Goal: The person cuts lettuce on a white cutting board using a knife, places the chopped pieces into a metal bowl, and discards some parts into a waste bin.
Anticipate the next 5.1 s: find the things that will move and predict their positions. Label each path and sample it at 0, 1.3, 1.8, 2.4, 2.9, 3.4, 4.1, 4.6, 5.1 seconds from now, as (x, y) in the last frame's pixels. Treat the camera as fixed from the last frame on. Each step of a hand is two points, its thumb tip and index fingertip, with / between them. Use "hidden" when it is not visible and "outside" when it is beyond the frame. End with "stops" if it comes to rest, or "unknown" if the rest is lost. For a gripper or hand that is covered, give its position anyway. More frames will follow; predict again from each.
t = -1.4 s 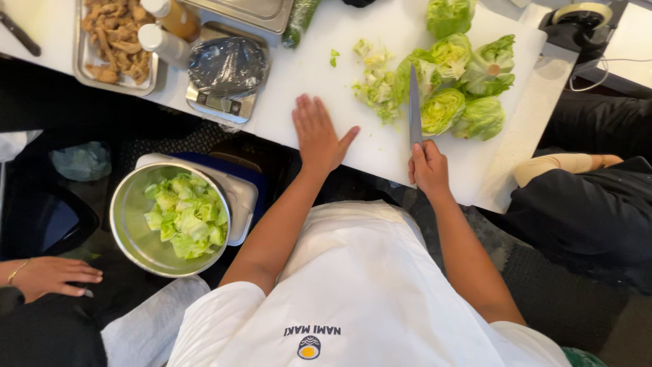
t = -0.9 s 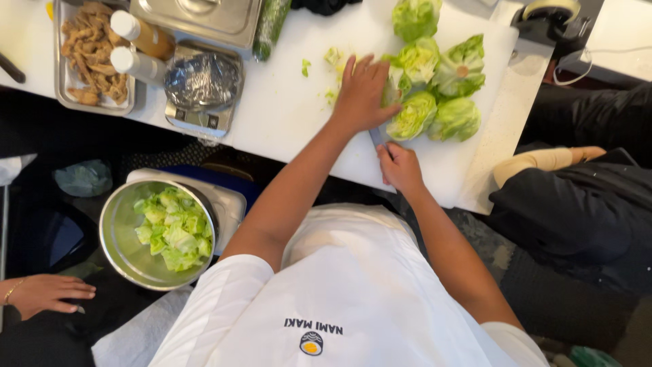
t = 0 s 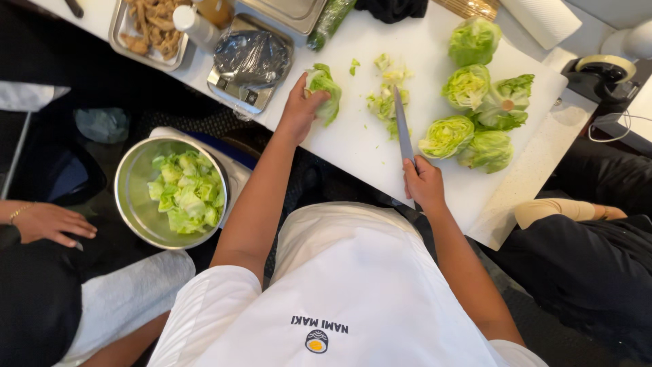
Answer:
kitchen knife: (405, 141) (385, 124) (362, 155) (356, 148) (362, 158) (368, 146) (376, 147) (379, 134) (368, 144)
small lettuce half: (323, 93) (316, 113) (327, 110) (330, 111) (333, 110) (329, 109) (313, 85) (319, 91) (327, 115)
left hand: (329, 97)/(323, 72) (316, 117)/(307, 99) (329, 118)/(318, 104) (329, 121)/(320, 107) (331, 116)/(323, 104) (320, 109)/(325, 93) (306, 89)/(303, 74) (310, 112)/(310, 97) (315, 131)/(312, 94)
right hand: (404, 161)/(404, 174) (385, 148)/(391, 160) (374, 178)/(384, 188) (372, 175)/(376, 177) (377, 184)/(384, 188) (389, 168)/(397, 173) (393, 169)/(402, 173) (384, 155)/(391, 162) (382, 161)/(391, 167)

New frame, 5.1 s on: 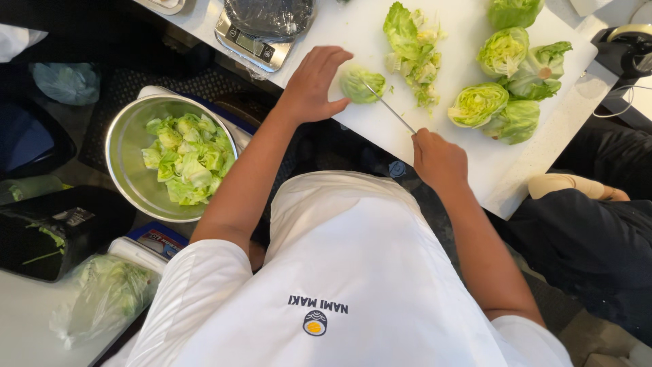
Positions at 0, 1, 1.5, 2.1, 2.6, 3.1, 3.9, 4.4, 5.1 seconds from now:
kitchen knife: (399, 119) (421, 126) (384, 103) (368, 86) (400, 100) (372, 100) (391, 132) (396, 138) (402, 130)
small lettuce half: (363, 85) (365, 89) (358, 72) (367, 64) (362, 72) (201, 116) hidden hidden hidden
large lettuce half: (478, 105) (478, 105) (478, 105) (478, 105) (478, 105) (478, 105) (478, 105) (457, 121) (336, 67)
left hand: (346, 102)/(349, 59) (353, 102)/(370, 74) (355, 98)/(345, 70) (356, 93)/(350, 68) (370, 91)/(375, 63) (223, 120)/(200, 103) (340, 100)/(339, 86) (448, 142)/(476, 115) (340, 57)/(324, 47)
right hand: (413, 138)/(423, 145) (447, 147)/(448, 147) (393, 135)/(403, 139) (379, 120)/(385, 120) (400, 123)/(404, 128) (370, 132)/(375, 145) (404, 153)/(409, 163) (403, 159)/(406, 168) (409, 156)/(417, 166)

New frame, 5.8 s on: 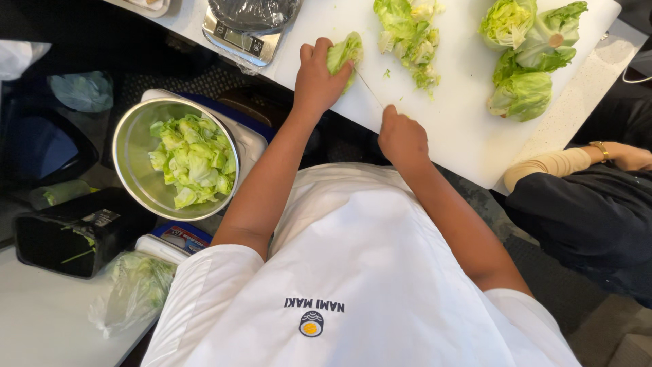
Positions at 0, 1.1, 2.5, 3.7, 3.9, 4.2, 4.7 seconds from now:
kitchen knife: (375, 97) (380, 95) (385, 103) (394, 100) (375, 96) (363, 78) (396, 57)
large lettuce half: (344, 57) (334, 41) (356, 80) (358, 70) (358, 67) stops
left hand: (348, 66)/(331, 49) (331, 38)/(327, 17) (336, 97)/(362, 56) (361, 100)/(337, 66) (353, 99)/(341, 71) (352, 97)/(345, 74) (379, 104)/(355, 54)
right hand: (391, 126)/(394, 126) (402, 121)/(407, 122) (408, 126)/(416, 130) (407, 136)/(418, 142) (396, 133)/(403, 139) (383, 111)/(386, 109) (403, 89)/(414, 98)

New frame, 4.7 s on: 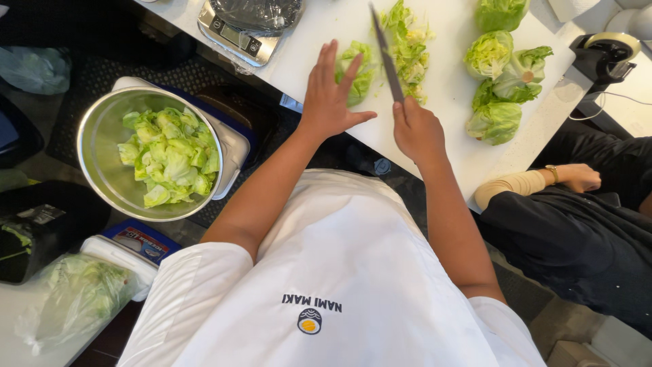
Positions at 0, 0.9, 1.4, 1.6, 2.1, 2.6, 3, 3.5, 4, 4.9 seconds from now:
kitchen knife: (391, 71) (373, 81) (363, 81) (365, 85) (369, 107) (399, 130) (400, 133) (400, 126) (400, 123) (380, 113)
large lettuce half: (354, 72) (143, 130) (95, 172) (104, 169) hidden hidden hidden hidden hidden hidden
round lettuce half: (489, 55) (489, 55) (489, 55) (489, 55) (489, 55) (489, 55) (489, 55) (489, 64) (350, 61) (350, 69)
left hand: (370, 114)/(356, 62) (173, 137)/(135, 124) (109, 162)/(73, 164) (101, 167)/(83, 165) (202, 134)/(168, 113) (381, 35)/(363, 11) (477, 62)/(453, 32) (480, 81)/(498, 50) (356, 71)/(342, 44) (355, 77)/(339, 55)
right hand: (395, 102)/(403, 113) (369, 111)/(366, 121) (358, 110)/(357, 119) (361, 112)/(360, 120) (374, 125)/(374, 138) (403, 150)/(407, 166) (404, 150)/(408, 167) (405, 148)/(410, 161) (405, 140)/(414, 156) (392, 136)/(403, 141)

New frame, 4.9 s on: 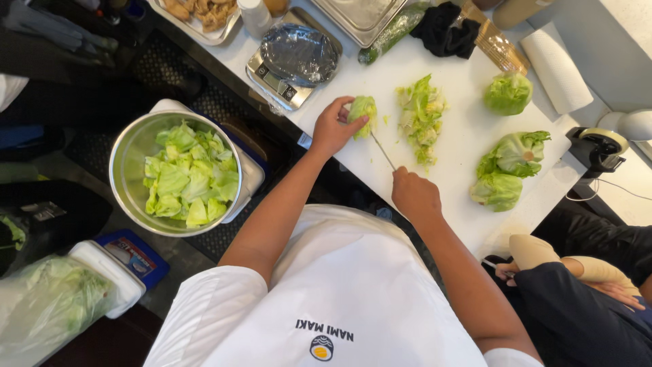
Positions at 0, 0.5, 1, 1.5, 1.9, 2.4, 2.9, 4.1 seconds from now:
kitchen knife: (385, 155) (388, 174) (400, 154) (390, 142) (396, 153) (375, 162) (393, 154) (389, 165)
round lettuce half: (362, 115) (363, 104) (368, 109) (367, 107) (365, 103) (364, 91) (360, 95) (364, 134)
left hand: (366, 121)/(354, 101) (358, 108)/(349, 95) (367, 107)/(372, 88) (366, 108)/(369, 88) (361, 101)/(361, 83) (363, 87)/(360, 72) (357, 90)/(355, 90) (365, 159)/(359, 106)
right hand: (394, 177)/(404, 183) (395, 197)/(405, 204) (414, 178)/(426, 188) (401, 160)/(408, 164) (409, 177)/(420, 184) (380, 186)/(389, 195) (396, 178)/(402, 192) (395, 189)/(404, 199)

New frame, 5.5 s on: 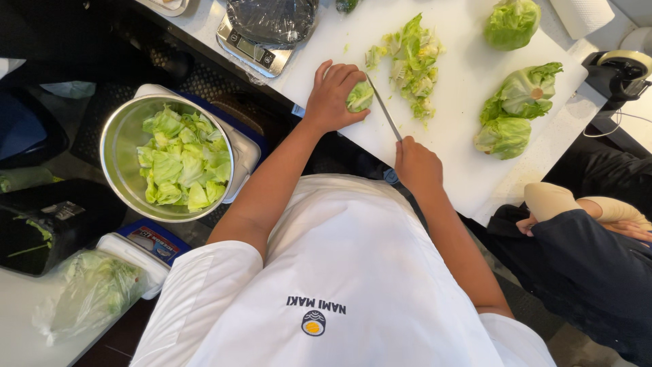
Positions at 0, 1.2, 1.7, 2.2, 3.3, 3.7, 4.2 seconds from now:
kitchen knife: (389, 119) (365, 106) (365, 114) (418, 140) (388, 108) (438, 118) (451, 124)
round lettuce half: (358, 95) (359, 92) (356, 84) (347, 65) hidden hidden hidden
left hand: (365, 114)/(364, 78) (353, 111)/(347, 90) (362, 120)/(369, 105) (359, 71)/(359, 65) (200, 126)/(168, 117) (358, 102)/(333, 58) (453, 81)/(443, 39)
right hand: (396, 145)/(406, 153) (380, 135)/(385, 136) (377, 138)/(380, 136) (422, 166)/(432, 176) (397, 127)/(406, 140) (435, 138)/(431, 156) (444, 142)/(439, 157)

